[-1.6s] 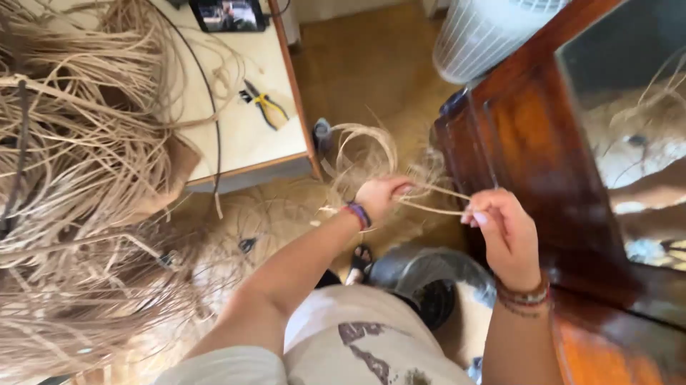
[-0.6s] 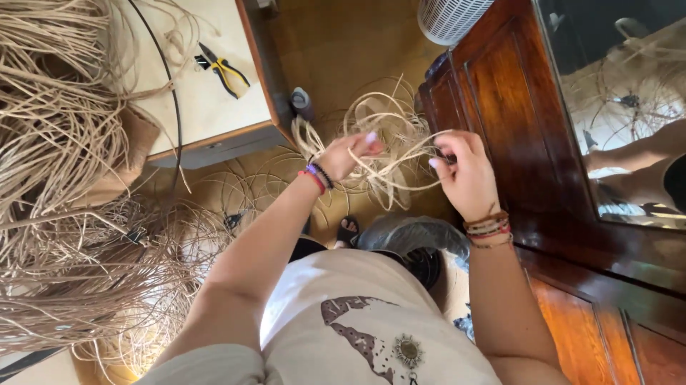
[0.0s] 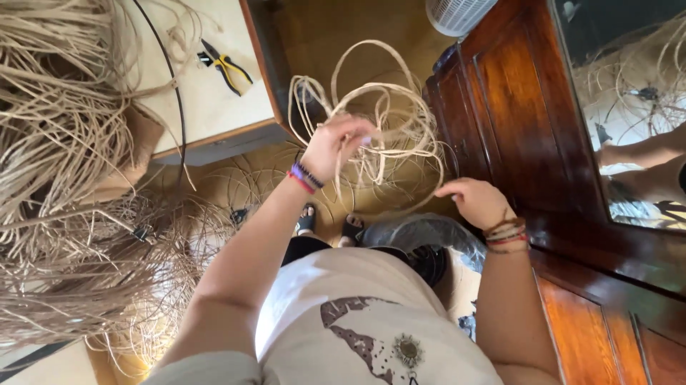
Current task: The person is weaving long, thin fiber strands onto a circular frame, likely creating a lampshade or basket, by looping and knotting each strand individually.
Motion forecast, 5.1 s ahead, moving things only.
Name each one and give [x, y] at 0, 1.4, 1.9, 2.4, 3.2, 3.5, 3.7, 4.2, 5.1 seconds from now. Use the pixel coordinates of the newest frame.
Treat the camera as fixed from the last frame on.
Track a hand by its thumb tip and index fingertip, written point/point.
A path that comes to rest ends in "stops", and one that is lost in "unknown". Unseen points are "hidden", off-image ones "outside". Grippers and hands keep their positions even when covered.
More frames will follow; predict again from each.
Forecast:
long tan fiber strand: [381, 134] [394, 153] [374, 152] [376, 143] [385, 171] [388, 177] [383, 181] [377, 174] [386, 163]
left hand: [368, 137]/[375, 131] [382, 176]/[393, 171] [380, 205]/[386, 200] [366, 188]/[378, 147] [364, 141]/[368, 139] [371, 162]/[369, 158] [392, 166]/[391, 165] [340, 159]/[336, 149] [383, 179]/[392, 170]
right hand: [459, 195]/[439, 197] [404, 171]/[415, 128] [435, 135]/[415, 136] [433, 158]/[422, 153] [412, 174]/[406, 167] [409, 179]/[411, 170] [399, 179]/[397, 170] [428, 166]/[428, 164] [413, 147]/[400, 151]

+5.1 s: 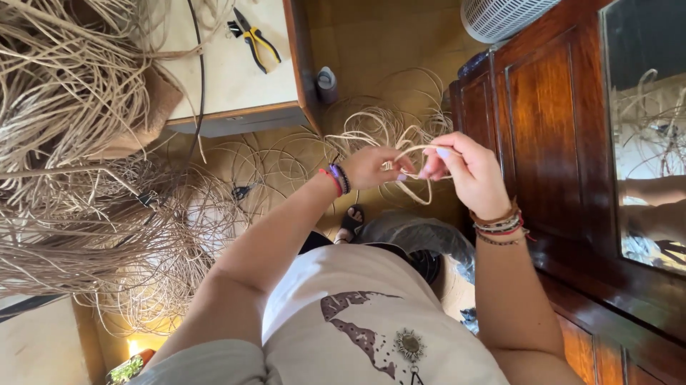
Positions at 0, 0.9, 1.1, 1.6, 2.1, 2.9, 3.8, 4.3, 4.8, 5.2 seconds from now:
long tan fiber strand: [407, 160] [400, 171] [395, 180] [358, 186] [371, 173] [386, 170] [393, 155] [413, 158] [383, 160] [387, 164]
left hand: [401, 177]/[411, 168] [410, 215]/[436, 153] [420, 201]/[435, 174] [386, 177]/[386, 176] [367, 176]/[366, 177] [390, 173]/[379, 167] [367, 138]/[370, 134] [395, 174]/[406, 148] [372, 175]/[367, 176] [375, 167]/[377, 167]
right hand: [440, 148]/[425, 150] [429, 179]/[422, 172] [432, 169]/[425, 175] [424, 148]/[415, 143] [436, 169]/[439, 168] [437, 161]/[433, 158] [479, 156]/[474, 154] [436, 167]/[427, 164] [477, 155]/[471, 141] [433, 173]/[435, 167]

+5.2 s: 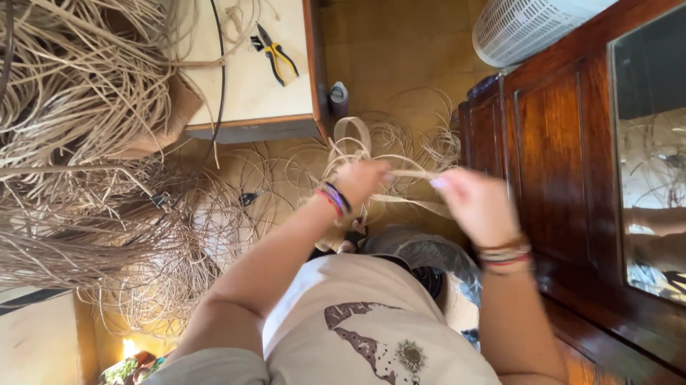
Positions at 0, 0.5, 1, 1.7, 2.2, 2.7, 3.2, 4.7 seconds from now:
long tan fiber strand: [394, 174] [412, 172] [404, 170] [420, 161] [426, 164] [440, 184] [431, 194] [438, 156]
left hand: [381, 177]/[383, 177] [401, 172]/[403, 173] [403, 167]/[407, 159] [397, 160]/[394, 159] [393, 159]/[394, 158] [429, 178]/[440, 175] [447, 182]/[451, 179] [425, 160]/[429, 153]
right hand: [440, 186]/[442, 180] [465, 185]/[461, 178] [470, 190]/[467, 186] [489, 177]/[491, 180] [498, 181]/[494, 166] [465, 180]/[452, 161] [452, 192]/[452, 176] [484, 170]/[477, 155]

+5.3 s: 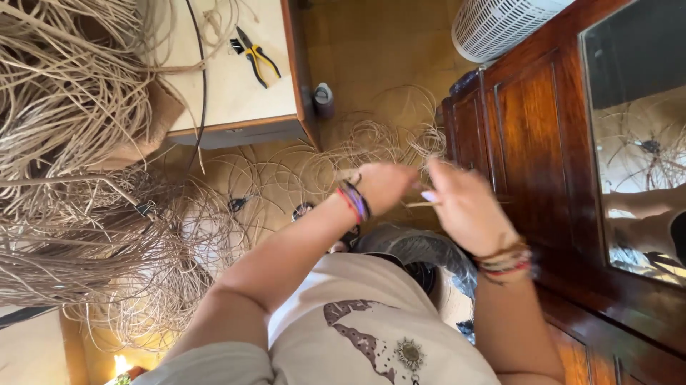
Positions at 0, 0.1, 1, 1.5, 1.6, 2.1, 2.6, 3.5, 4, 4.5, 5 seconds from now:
long tan fiber strand: [416, 203] [417, 197] [352, 212] [221, 207] [194, 214] [158, 245] [232, 239] [241, 199] [244, 215] [235, 222] [237, 233]
left hand: [408, 183]/[406, 186] [416, 197]/[407, 194] [331, 217]/[336, 204] [181, 206]/[195, 183] [141, 204]/[169, 181] [101, 226]/[148, 209] [224, 231]/[206, 239] [147, 243]/[145, 240] [220, 238]/[231, 224] [236, 244]/[216, 229] [243, 264]/[208, 200]
right hand: [429, 190]/[425, 161] [423, 192]/[419, 176] [344, 166]/[338, 177] [223, 189]/[219, 196] [205, 202]/[199, 207] [192, 231]/[188, 240] [234, 229]/[231, 229] [342, 175]/[332, 169] [274, 211]/[271, 206] [252, 231]/[238, 229] [237, 233]/[244, 232]

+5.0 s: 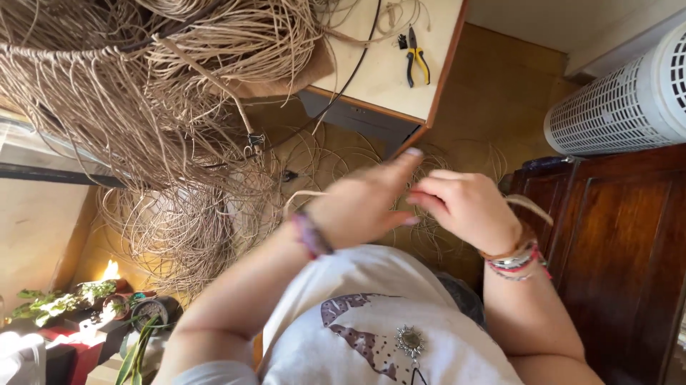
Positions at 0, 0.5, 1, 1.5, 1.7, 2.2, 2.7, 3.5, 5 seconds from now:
long tan fiber strand: [413, 196] [409, 186] [373, 182] [345, 183] [315, 159] [295, 164] [295, 157] [298, 171] [276, 162]
left hand: [409, 224]/[413, 156] [359, 214]/[350, 149] [296, 190]/[295, 192] [328, 185]/[331, 177] [287, 164]/[293, 163] [253, 167]/[266, 176] [246, 166]/[261, 170] [247, 170]/[262, 174] [294, 202]/[293, 200]
right hand: [417, 196]/[417, 198] [435, 189]/[432, 187] [437, 182]/[434, 184] [367, 186]/[353, 176] [354, 199]/[340, 145] [339, 152]/[331, 155] [340, 152]/[337, 149] [343, 169]/[350, 173] [294, 182]/[282, 175]

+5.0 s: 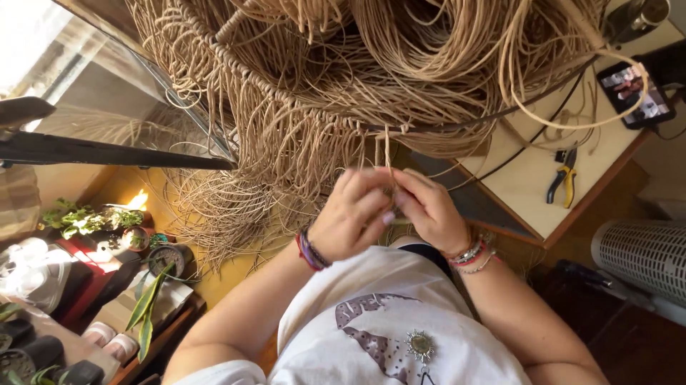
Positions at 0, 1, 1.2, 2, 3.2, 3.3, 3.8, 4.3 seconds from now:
long tan fiber strand: [388, 166] [384, 154] [381, 157] [367, 156] [369, 170] stops
left hand: [393, 216]/[385, 210] [381, 183]/[377, 168] [375, 183]/[371, 182] [344, 177]/[336, 169] [343, 224]/[340, 234] [381, 215]/[364, 211] [374, 206]/[366, 213] [370, 213]/[358, 223]
right hand: [394, 193]/[383, 178] [398, 165]/[388, 175] [402, 161]/[389, 170] [381, 171]/[372, 170] [390, 163]/[377, 169] [387, 165]/[375, 170] [387, 171]/[374, 179] [381, 173]/[373, 180]

